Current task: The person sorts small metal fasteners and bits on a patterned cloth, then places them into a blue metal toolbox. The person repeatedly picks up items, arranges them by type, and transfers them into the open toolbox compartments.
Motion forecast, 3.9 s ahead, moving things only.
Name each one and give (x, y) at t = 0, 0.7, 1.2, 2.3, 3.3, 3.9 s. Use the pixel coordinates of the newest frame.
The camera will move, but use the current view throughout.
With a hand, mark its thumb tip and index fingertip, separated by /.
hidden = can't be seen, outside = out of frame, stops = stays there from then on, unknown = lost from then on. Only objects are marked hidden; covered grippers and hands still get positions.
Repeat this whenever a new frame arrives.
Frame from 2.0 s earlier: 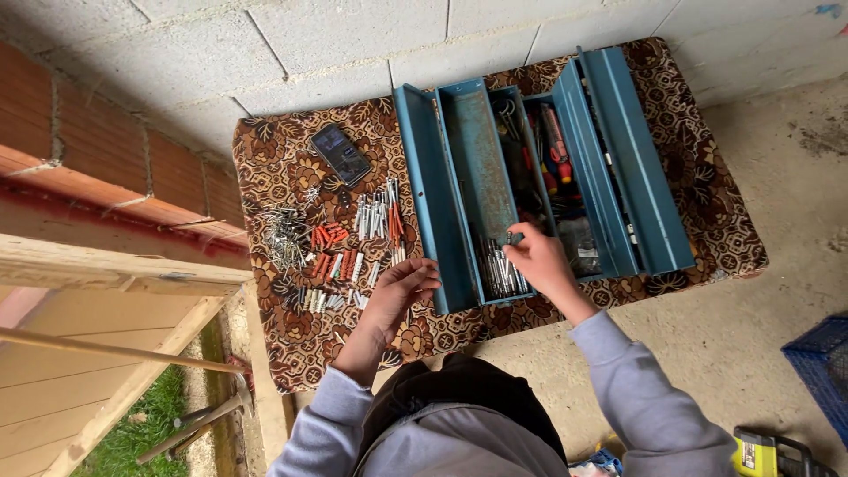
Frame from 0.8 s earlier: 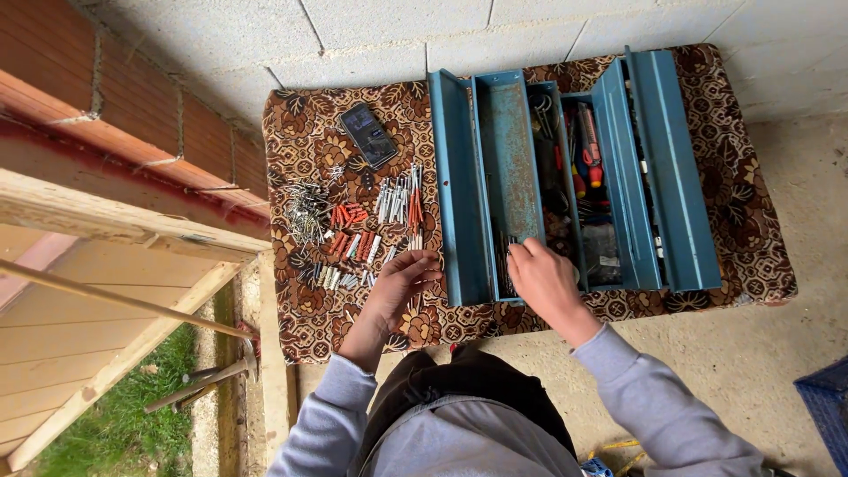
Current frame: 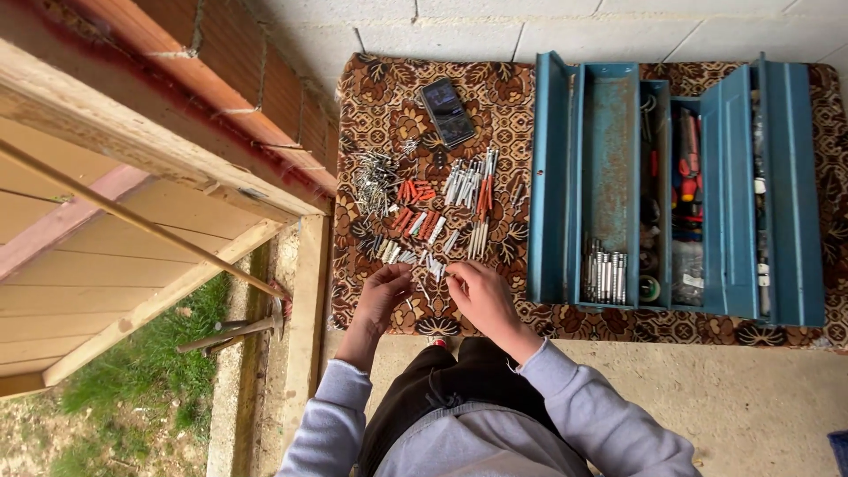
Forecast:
slim silver drill bit: (424, 290) hidden hidden (418, 271) (574, 301) hidden
short silver drill bit: hidden hidden hidden (427, 278) (618, 302) hidden
left hand: (411, 275)/(410, 267) (415, 286)/(411, 291) (415, 286)/(409, 290) (416, 267)/(419, 259) (580, 293)/(582, 278) (571, 290)/(574, 291)
right hand: (449, 281)/(446, 273) (426, 286)/(434, 284) (430, 286)/(438, 289) (429, 286)/(428, 273) (618, 311)/(622, 281) (591, 299)/(584, 297)

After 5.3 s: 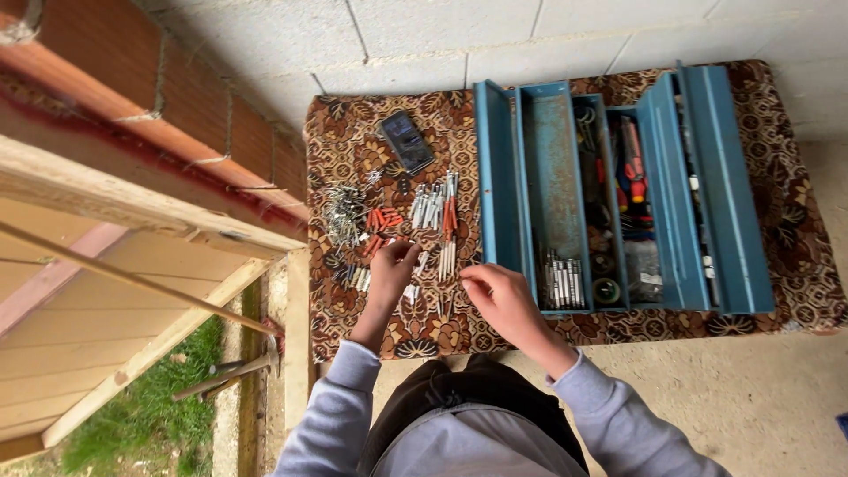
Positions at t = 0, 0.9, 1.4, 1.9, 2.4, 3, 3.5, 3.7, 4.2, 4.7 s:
brownish metal drill bit: (450, 306) (450, 306) hidden hidden hidden (433, 291) (423, 283) (425, 273) (439, 268) (483, 266)
small steel drill bit: (440, 305) hidden hidden hidden hidden (410, 260) (387, 249) (381, 245) hidden hidden
left hand: (418, 246)/(421, 248) (432, 300)/(434, 294) (439, 290)/(433, 290) (440, 290)/(436, 295) (437, 293)/(431, 296) (412, 261)/(416, 260) (392, 257)/(407, 240) (391, 257)/(406, 248) (401, 254)/(413, 253) (462, 271)/(469, 262)
right hand: (466, 283)/(458, 276) (446, 286)/(448, 284) (442, 291)/(445, 296) (447, 294)/(449, 299) (443, 293)/(442, 300) (423, 281)/(418, 280) (410, 277)/(403, 271) (413, 270)/(407, 262) (426, 269)/(424, 256) (481, 261)/(488, 249)

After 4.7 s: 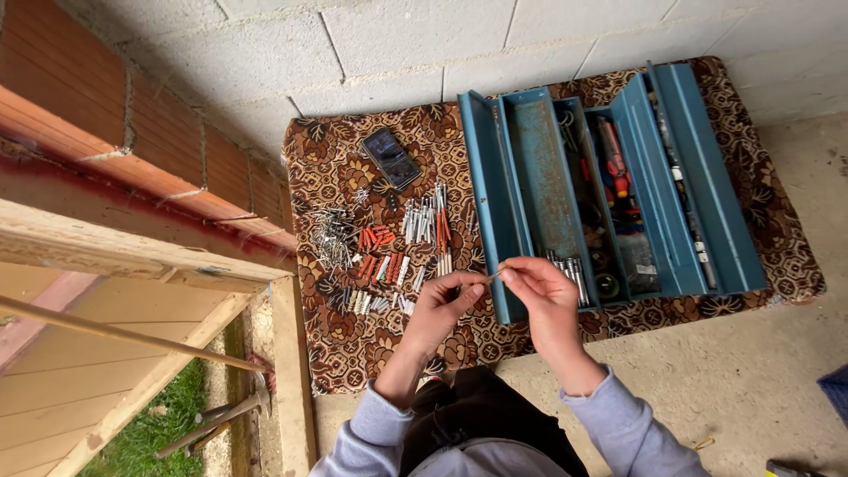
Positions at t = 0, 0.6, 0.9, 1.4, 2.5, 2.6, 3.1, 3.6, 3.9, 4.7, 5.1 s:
brownish metal drill bit: (493, 276) (556, 281) (555, 285) hidden hidden hidden hidden hidden hidden hidden hidden
thin steel drill bit: hidden hidden hidden hidden hidden (459, 321) hidden hidden hidden (437, 288) (537, 276)
left hand: (486, 285)/(491, 276) (539, 286)/(549, 283) (549, 286)/(549, 279) (527, 299)/(526, 295) (423, 263)/(431, 273) (412, 271)/(418, 277) (396, 290)/(399, 285) (410, 301)/(414, 296) (411, 302)/(416, 298) (413, 283)/(417, 279) (456, 285)/(462, 286)
right hand: (503, 272)/(507, 260) (559, 290)/(560, 280) (552, 288)/(549, 284) (546, 291)/(540, 286) (494, 279)/(485, 272) (475, 278)/(469, 270) (424, 277)/(418, 264) (452, 302)/(460, 305) (451, 308)/(461, 315) (437, 296)/(436, 291) (536, 276)/(538, 271)

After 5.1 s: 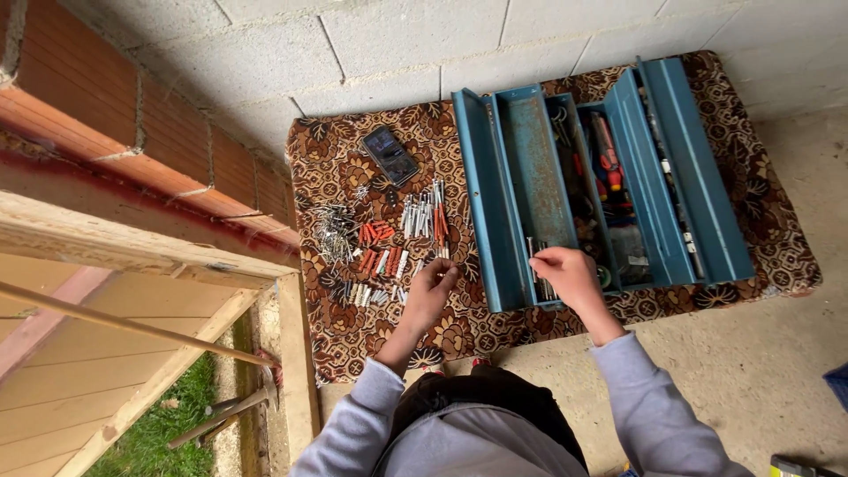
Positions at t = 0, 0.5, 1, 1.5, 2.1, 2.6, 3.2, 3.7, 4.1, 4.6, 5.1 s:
thin steel drill bit: (533, 262) (530, 284) hidden hidden hidden hidden hidden hidden hidden hidden hidden
short grey metal bit: (468, 201) (468, 201) (468, 201) (468, 201) (468, 201) (462, 195) (403, 187) (420, 237) (482, 264) (545, 272) hidden
left hand: (452, 270)/(459, 272) (460, 272)/(465, 272) (457, 267)/(462, 266) (413, 265)/(417, 263) (381, 242)/(387, 240) (382, 236)/(389, 235) (372, 225)/(373, 214) (426, 266)/(416, 214) (479, 301)/(481, 239) (496, 300)/(504, 277) (506, 293)/(515, 277)
right hand: (531, 262)/(534, 257) (527, 283)/(527, 279) (534, 266)/(531, 267) (416, 259)/(413, 248) (447, 202)/(461, 196) (455, 201)/(467, 199) (404, 184)/(407, 184) (420, 238)/(415, 232) (482, 263)/(482, 254) (544, 281)/(544, 263) (529, 281)/(522, 274)

